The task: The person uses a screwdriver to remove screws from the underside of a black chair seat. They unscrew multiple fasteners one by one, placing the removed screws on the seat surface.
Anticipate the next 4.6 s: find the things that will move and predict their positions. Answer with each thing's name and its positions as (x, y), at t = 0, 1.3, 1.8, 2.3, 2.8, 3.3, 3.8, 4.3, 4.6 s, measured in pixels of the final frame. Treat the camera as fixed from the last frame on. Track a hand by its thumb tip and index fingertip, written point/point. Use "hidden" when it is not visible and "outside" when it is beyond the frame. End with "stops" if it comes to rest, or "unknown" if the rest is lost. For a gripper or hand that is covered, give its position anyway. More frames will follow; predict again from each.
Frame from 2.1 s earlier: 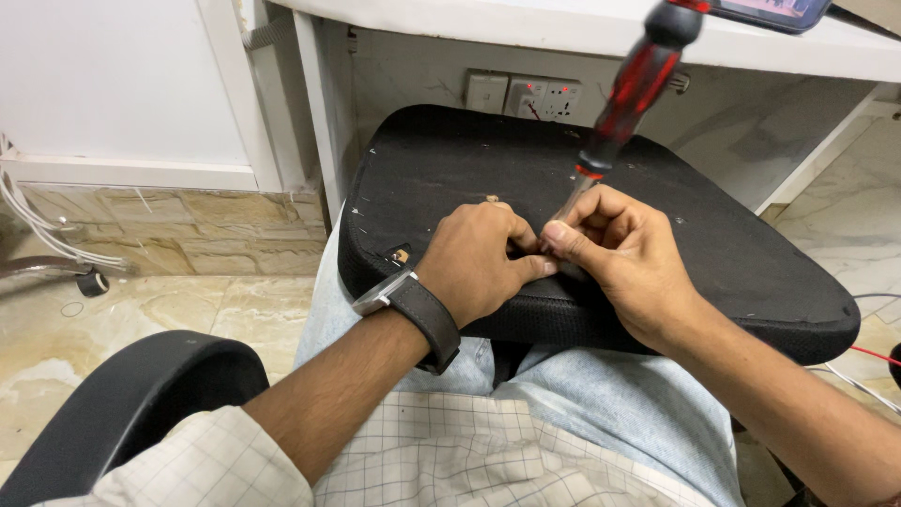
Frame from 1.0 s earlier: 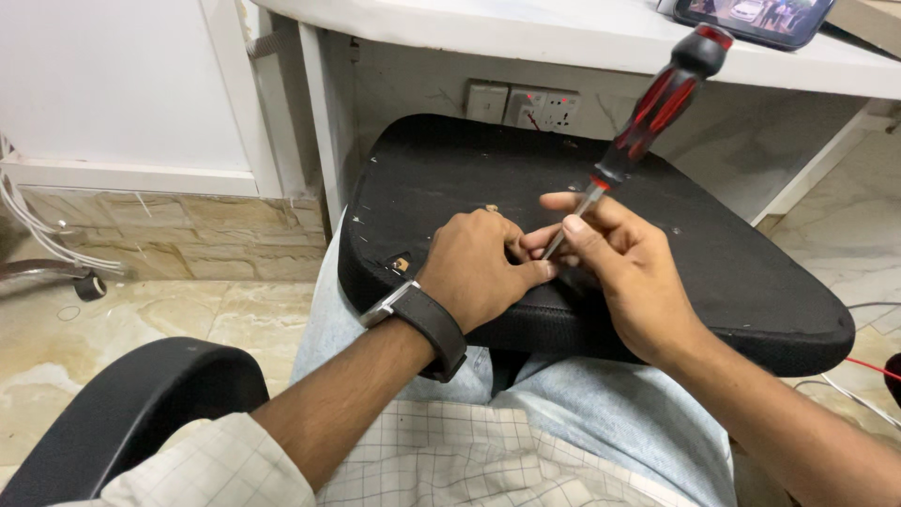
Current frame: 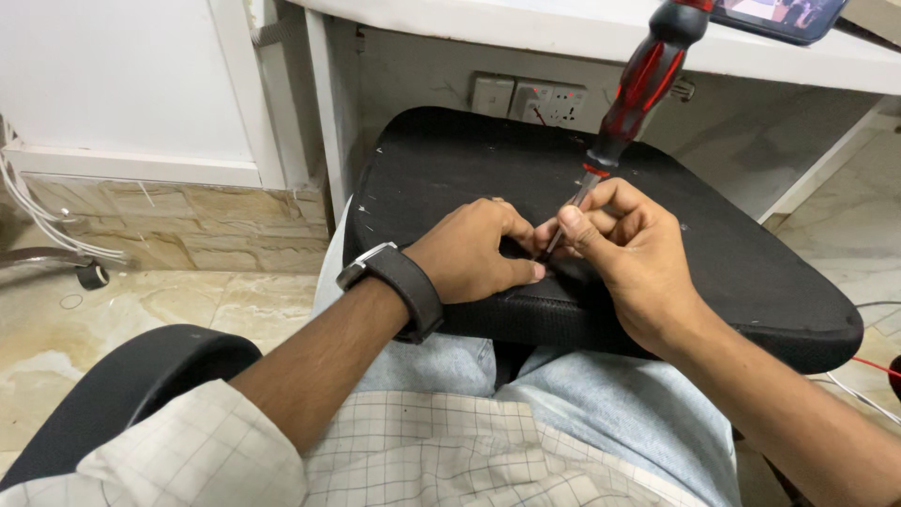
red and black screwdriver: (624, 120) (628, 122) (617, 115) (623, 122) (632, 120) (640, 127) (628, 120) (616, 111) (664, 138)
right hand: (569, 212)/(571, 218) (560, 221)/(568, 226) (569, 220)/(552, 212) (572, 213)/(549, 218) (571, 214)/(552, 225) (561, 217)/(566, 228) (564, 219)/(563, 225) (556, 217)/(544, 226) (562, 220)/(561, 222)

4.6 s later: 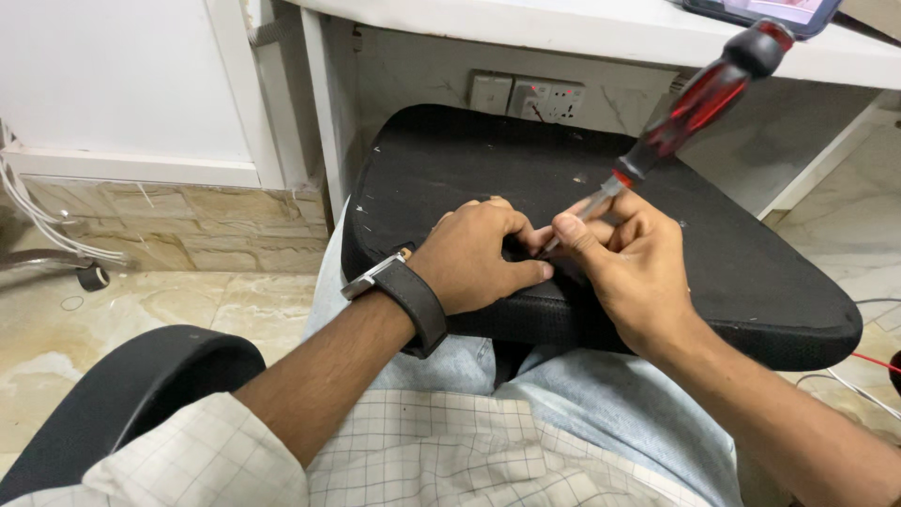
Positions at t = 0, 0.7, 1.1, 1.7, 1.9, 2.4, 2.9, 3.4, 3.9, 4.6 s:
red and black screwdriver: (666, 137) (646, 122) (630, 125) (635, 117) (626, 111) (612, 112) (587, 122) (618, 113) (623, 118) (635, 112)
right hand: (563, 220)/(561, 222) (561, 220)/(555, 224) (559, 222)/(548, 229) (565, 221)/(550, 229) (561, 222)/(552, 223) (562, 220)/(538, 217) (552, 229)/(548, 233) (562, 221)/(554, 225) (557, 224)/(536, 232) (558, 216)/(553, 221)

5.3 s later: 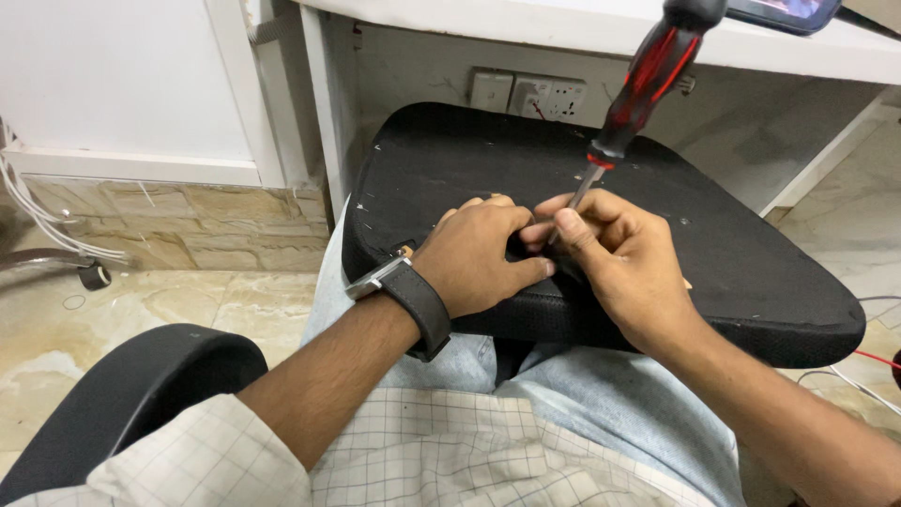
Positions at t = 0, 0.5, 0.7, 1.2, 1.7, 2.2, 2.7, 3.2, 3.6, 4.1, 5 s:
red and black screwdriver: (631, 108) (640, 112) (639, 112) (630, 105) (639, 110) (618, 103) (631, 114) (615, 107) (643, 108) (650, 114) (643, 152)
right hand: (565, 219)/(546, 218) (561, 216)/(536, 213) (560, 214)/(568, 216) (566, 210)/(540, 216) (561, 217)/(571, 219) (560, 210)/(547, 211) (564, 216)/(559, 227) (561, 220)/(570, 220) (571, 216)/(558, 217) (561, 216)/(564, 230) (558, 230)/(537, 238)

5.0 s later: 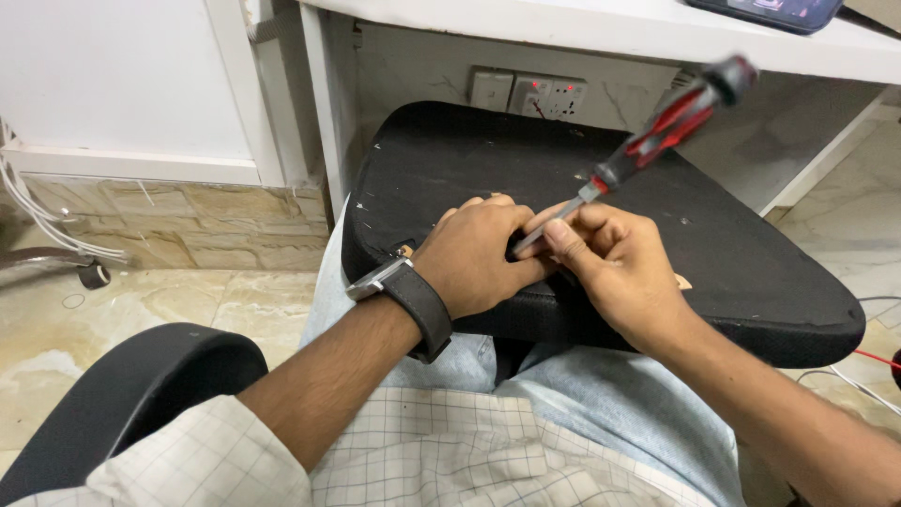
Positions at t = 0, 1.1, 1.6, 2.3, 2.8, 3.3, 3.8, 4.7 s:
red and black screwdriver: (641, 151) (608, 201) (641, 200) (699, 186) (736, 208) (744, 277) (746, 261) (684, 180)
black chair seat: (580, 224) (580, 224) (580, 224) (557, 212) (538, 226) (529, 255) stops
left hand: (549, 264)/(521, 258) (568, 262)/(539, 252) (561, 259)/(541, 254) (385, 158)/(368, 170) (319, 137)/(313, 145) (363, 137)/(351, 143) (557, 241)/(537, 261) (568, 261)/(556, 254)
right hand: (557, 229)/(536, 237) (564, 232)/(591, 219) (623, 219)/(638, 200) (727, 217)/(743, 202) (736, 231)/(761, 247) (747, 313)/(776, 331) (749, 290)/(734, 312) (712, 223)/(704, 254)

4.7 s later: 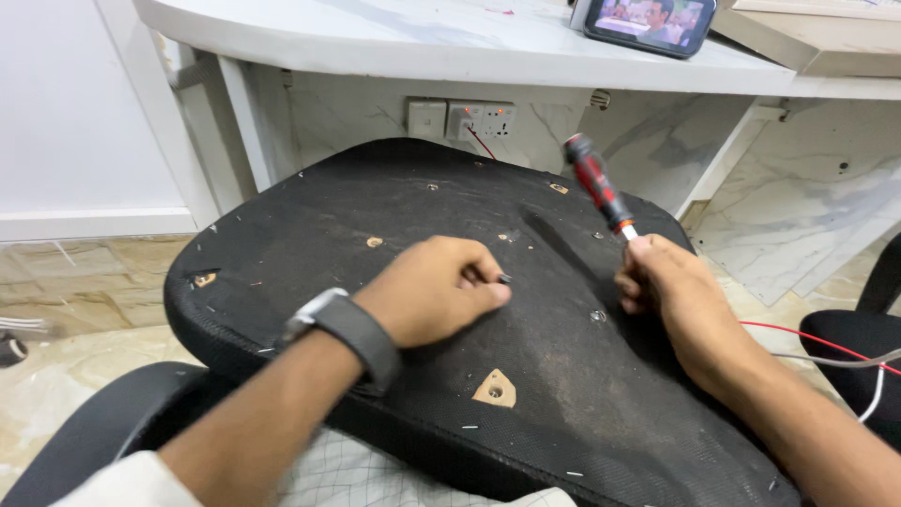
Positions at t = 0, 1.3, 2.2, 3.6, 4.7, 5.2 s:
red and black screwdriver: (611, 206) (632, 206) (625, 199) (588, 188) (603, 213) (598, 225)
black chair seat: (472, 303) (472, 303) (472, 303) (464, 288) (484, 295) (492, 303)
small dark screw: (504, 279) (577, 303) (485, 290) (358, 254) (406, 231) (413, 244)
left hand: (508, 295)/(498, 288) (582, 316)/(564, 317) (483, 304)/(471, 309) (355, 268)/(347, 263) (405, 244)/(395, 241) (407, 257)/(399, 252)
right hand: (640, 245)/(637, 274) (639, 239)/(652, 269) (594, 243)/(589, 264) (604, 198)/(614, 202) (637, 243)/(630, 263) (622, 244)/(639, 235)

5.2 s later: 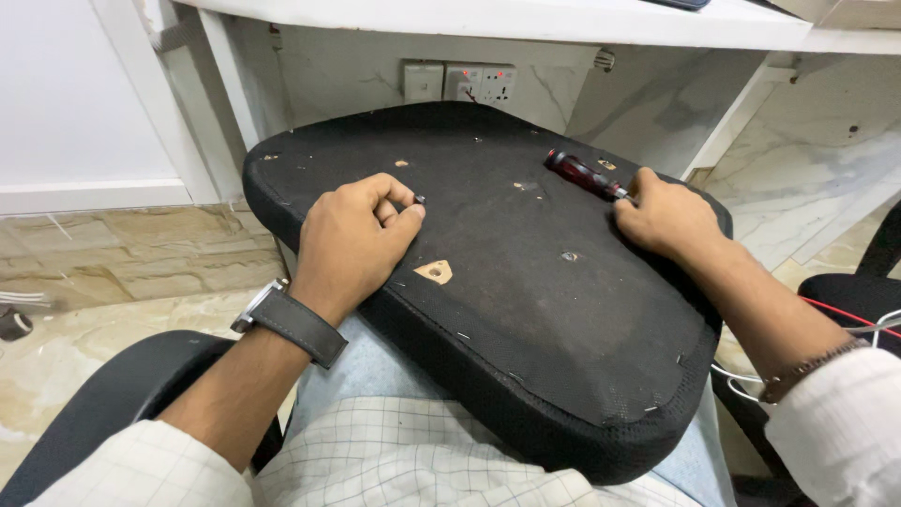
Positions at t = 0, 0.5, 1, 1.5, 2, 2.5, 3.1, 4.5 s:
red and black screwdriver: (602, 186) (594, 174) (617, 189) (596, 245) (548, 223) (559, 241) (554, 242) (605, 150)
black chair seat: (498, 256) (494, 254) (499, 254) (487, 276) (497, 269) stops
small dark screw: (420, 199) (414, 194) (362, 134) (455, 253) (486, 285) (477, 267) (467, 246) hidden
left hand: (414, 211)/(406, 207) (417, 206)/(411, 209) (365, 151)/(363, 146) (445, 267)/(441, 264) (479, 294)/(465, 286) (475, 277)/(454, 273) (465, 259)/(451, 269) (450, 259)/(437, 252)
right hand: (626, 204)/(644, 195) (603, 194)/(628, 197) (628, 212)/(643, 205) (620, 279)/(637, 283) (570, 246)/(581, 247) (607, 269)/(626, 272) (598, 278)/(615, 264) (597, 183)/(600, 219)

